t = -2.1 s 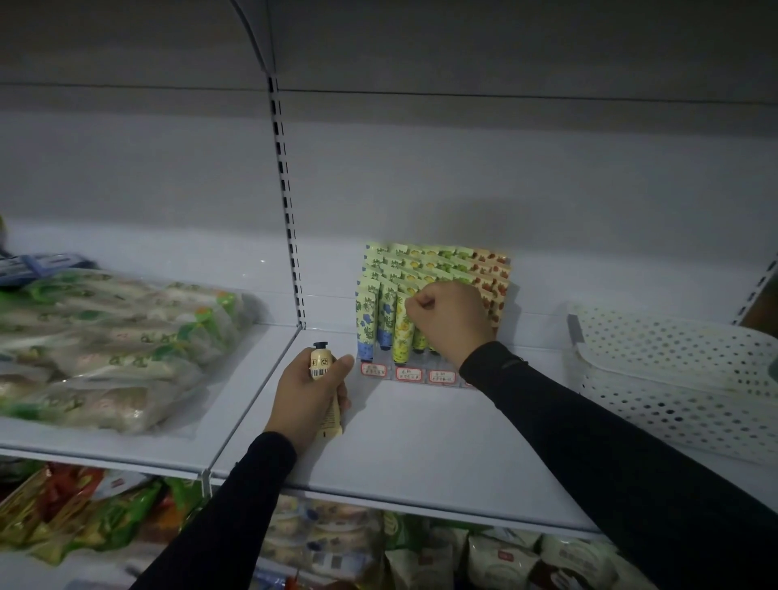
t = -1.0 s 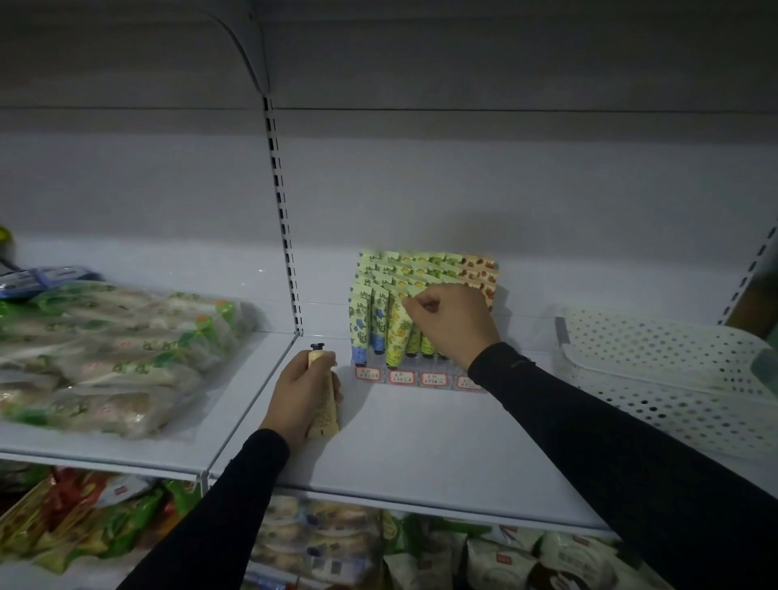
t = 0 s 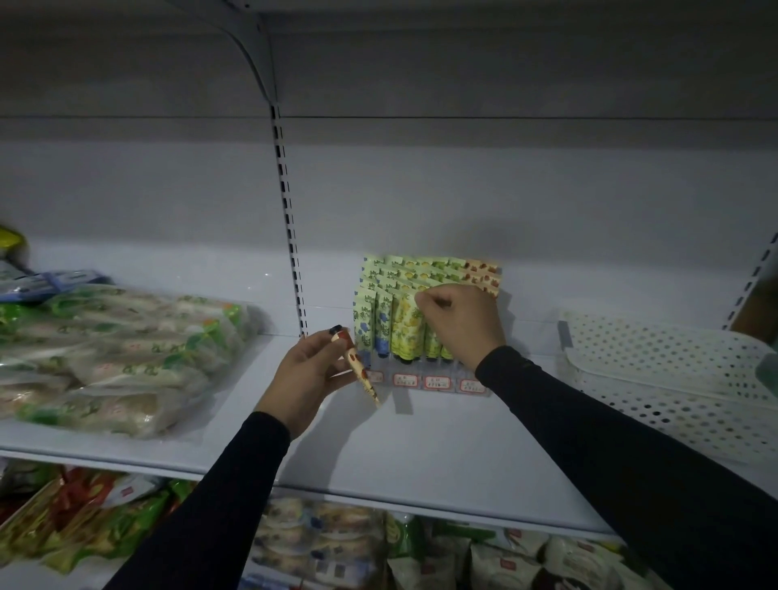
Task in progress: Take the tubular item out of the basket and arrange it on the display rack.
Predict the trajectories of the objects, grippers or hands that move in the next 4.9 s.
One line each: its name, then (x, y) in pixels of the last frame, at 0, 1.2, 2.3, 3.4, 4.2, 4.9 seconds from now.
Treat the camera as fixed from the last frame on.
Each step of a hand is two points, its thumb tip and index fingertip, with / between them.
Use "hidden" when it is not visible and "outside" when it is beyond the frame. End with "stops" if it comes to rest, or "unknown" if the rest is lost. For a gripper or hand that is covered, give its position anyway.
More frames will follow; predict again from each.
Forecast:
cream tube with red-brown spots: (357, 367) (330, 405) stops
left hand: (347, 341)/(358, 338) (326, 366)/(332, 359) stops
right hand: (421, 292)/(422, 317) (414, 305)/(428, 330) (415, 307)/(424, 330) (423, 302)/(437, 329) (415, 302)/(437, 329) (424, 299)/(444, 321)

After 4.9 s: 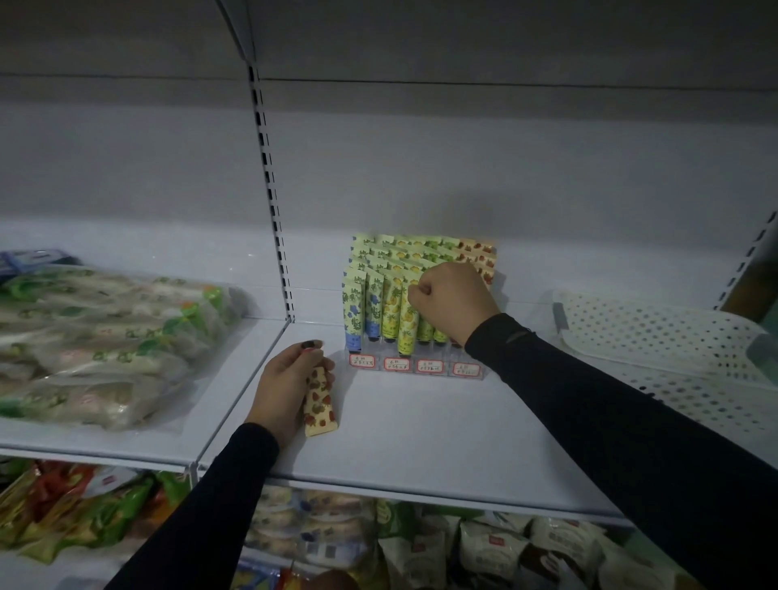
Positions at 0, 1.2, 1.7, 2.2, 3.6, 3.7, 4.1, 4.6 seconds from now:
cream tube with red-brown spots: (317, 394) (319, 395) (318, 396) (356, 380) (490, 302) (486, 303) (482, 308) (481, 310)
left hand: (317, 353)/(326, 347) (318, 354)/(327, 349) (318, 356)/(326, 349) (352, 336)/(346, 330) (352, 382)/(330, 388) stops
right hand: (417, 280)/(439, 302) (411, 278)/(433, 305) (407, 278)/(443, 302) (413, 269)/(431, 300) (502, 269)/(512, 292) (497, 271)/(506, 294) (488, 271)/(507, 294) (488, 271)/(505, 295)

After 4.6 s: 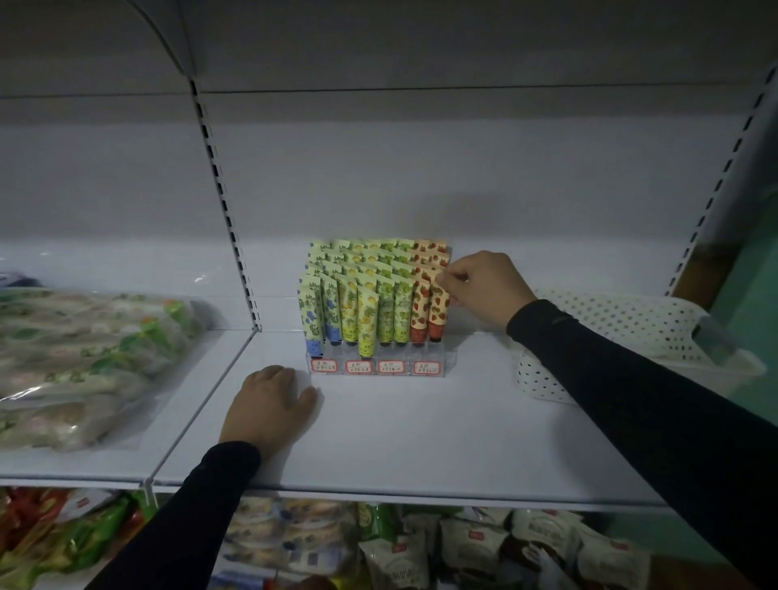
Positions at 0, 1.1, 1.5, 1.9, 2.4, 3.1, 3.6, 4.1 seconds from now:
green patterned tube: hidden hidden hidden hidden hidden hidden (604, 364) (654, 371)
yellow-green patterned tube: hidden hidden hidden hidden (635, 362) (612, 356) stops
left hand: (311, 387)/(292, 397) (319, 389)/(300, 396) (338, 366)/(328, 354) (534, 307)/(516, 281) (604, 372)/(588, 350) (604, 367)/(595, 354) (586, 372)/(575, 356) (586, 377)/(577, 340)
right hand: (439, 271)/(457, 292) (437, 273)/(467, 299) (494, 253)/(497, 276) (595, 303)/(592, 303) (656, 359)/(607, 352) (627, 358)/(592, 341) (626, 380)/(591, 345) (619, 369)/(620, 353)

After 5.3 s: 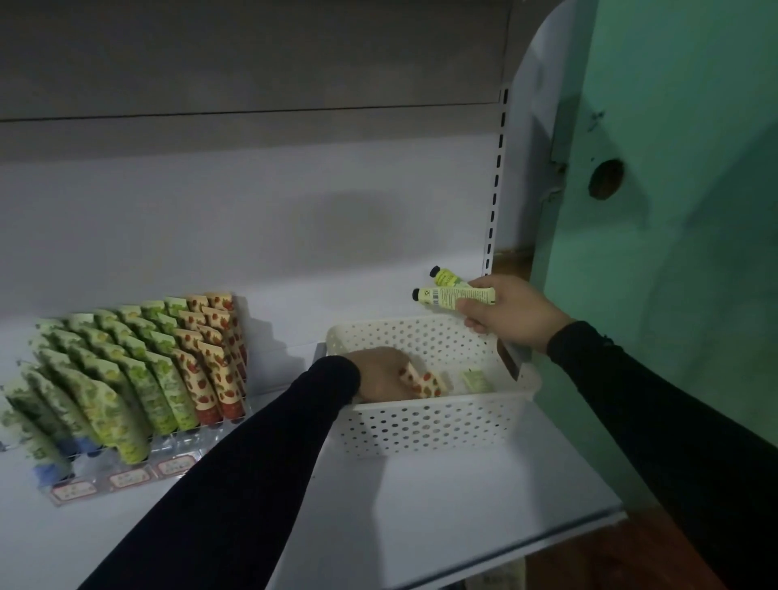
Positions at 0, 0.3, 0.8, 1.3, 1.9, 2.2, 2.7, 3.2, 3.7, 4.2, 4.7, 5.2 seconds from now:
green patterned tube: (453, 281) (460, 263) (394, 313) (297, 364) (196, 381) (209, 376) (201, 391) (193, 401) (195, 400) (193, 403) stops
yellow-green patterned tube: (456, 296) (458, 278) (387, 316) (215, 408) outside outside stops
cream tube with red-brown spots: (429, 386) (400, 323) (341, 343) (170, 418) outside outside stops
cream tube with red-brown spots: (411, 377) (379, 332) (326, 355) (152, 428) outside outside outside outside outside outside stops
left hand: (425, 402)/(416, 393) (411, 322)/(400, 307) (356, 292)/(356, 302) (184, 361)/(174, 362) outside outside outside outside outside outside outside outside
right hand: (456, 300)/(455, 297) (461, 280)/(458, 276) (377, 322)/(370, 314) (264, 405)/(249, 389) (135, 366)/(145, 372) (140, 362)/(158, 383) (134, 367)/(173, 386) (120, 383)/(147, 394) (134, 376)/(167, 393) (127, 377)/(159, 396) (123, 377)/(164, 393) (116, 375)/(166, 395)

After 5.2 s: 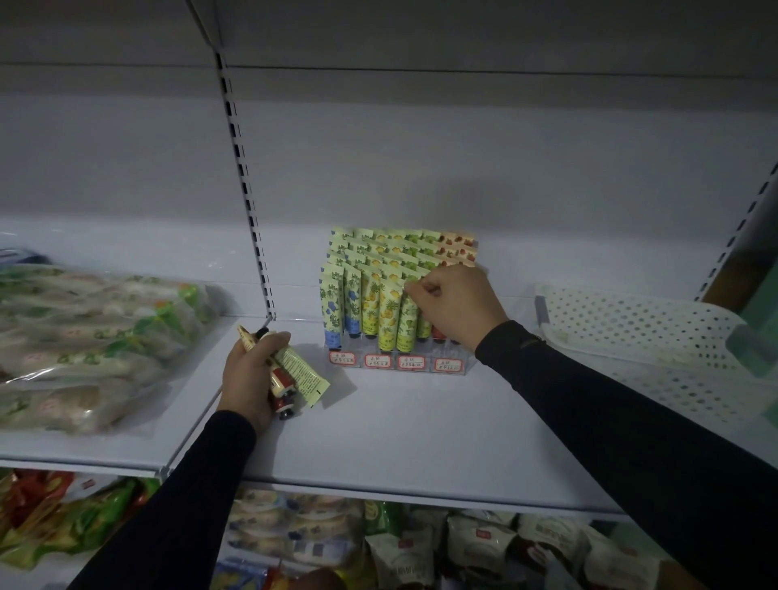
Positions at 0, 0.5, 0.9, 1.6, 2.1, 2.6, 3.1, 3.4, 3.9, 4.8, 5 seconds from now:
yellow-green patterned tube: (299, 372) (332, 356) (390, 325) (408, 315) (375, 298) (367, 316) stops
cream tube with red-brown spots: (280, 373) (306, 366) (350, 363) (369, 381) (278, 390) stops
cream tube with red-brown spots: (267, 371) (292, 362) (338, 365) (350, 375) (266, 386) stops
left hand: (287, 339)/(276, 346) (326, 317)/(312, 325) (366, 304)/(364, 315) (391, 339)/(384, 321) (285, 347)/(280, 349) (281, 350)/(275, 352) (282, 351)/(276, 352) (283, 351)/(278, 352) (282, 351)/(277, 352) stops
right hand: (408, 278)/(429, 304) (394, 299)/(403, 322) (411, 336)/(414, 344) (435, 293)/(433, 295) (380, 254)/(406, 284) (365, 271)/(391, 299) (369, 278)/(392, 301) (378, 278)/(394, 294) (379, 276)/(394, 292) (368, 268)/(392, 289) (372, 254)/(401, 284)

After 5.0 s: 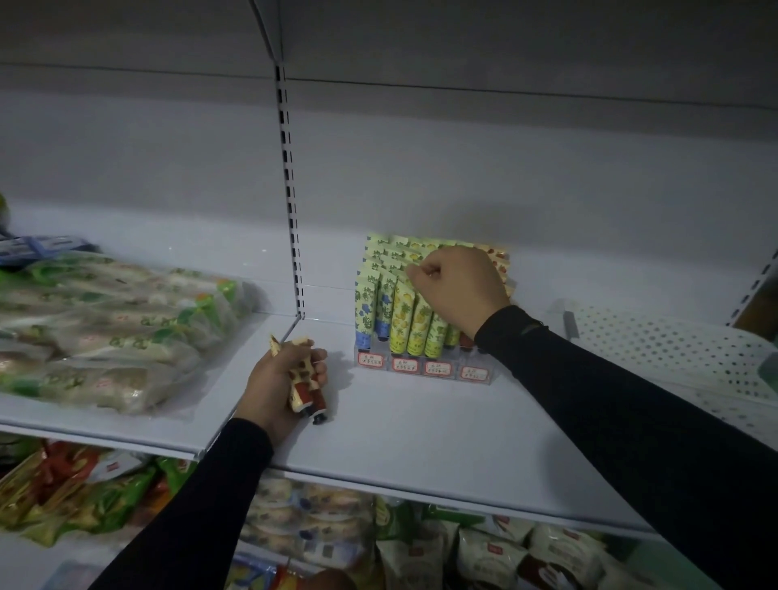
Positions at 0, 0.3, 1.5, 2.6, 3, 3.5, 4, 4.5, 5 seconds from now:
cream tube with red-brown spots: (311, 382) (333, 369) (483, 311) (482, 319) (497, 327) stops
cream tube with red-brown spots: (297, 382) (315, 375) (356, 367) (336, 378) stops
left hand: (312, 353)/(314, 346) (340, 343)/(340, 332) (391, 339)/(375, 350) (350, 354)/(345, 360) stops
right hand: (411, 260)/(438, 291) (396, 291)/(412, 315) (500, 271)/(498, 286) (495, 285)/(500, 305) (506, 289)/(511, 309) (502, 298)/(503, 315) (504, 296)/(507, 313) (507, 299)/(512, 316) (502, 295)/(508, 313)

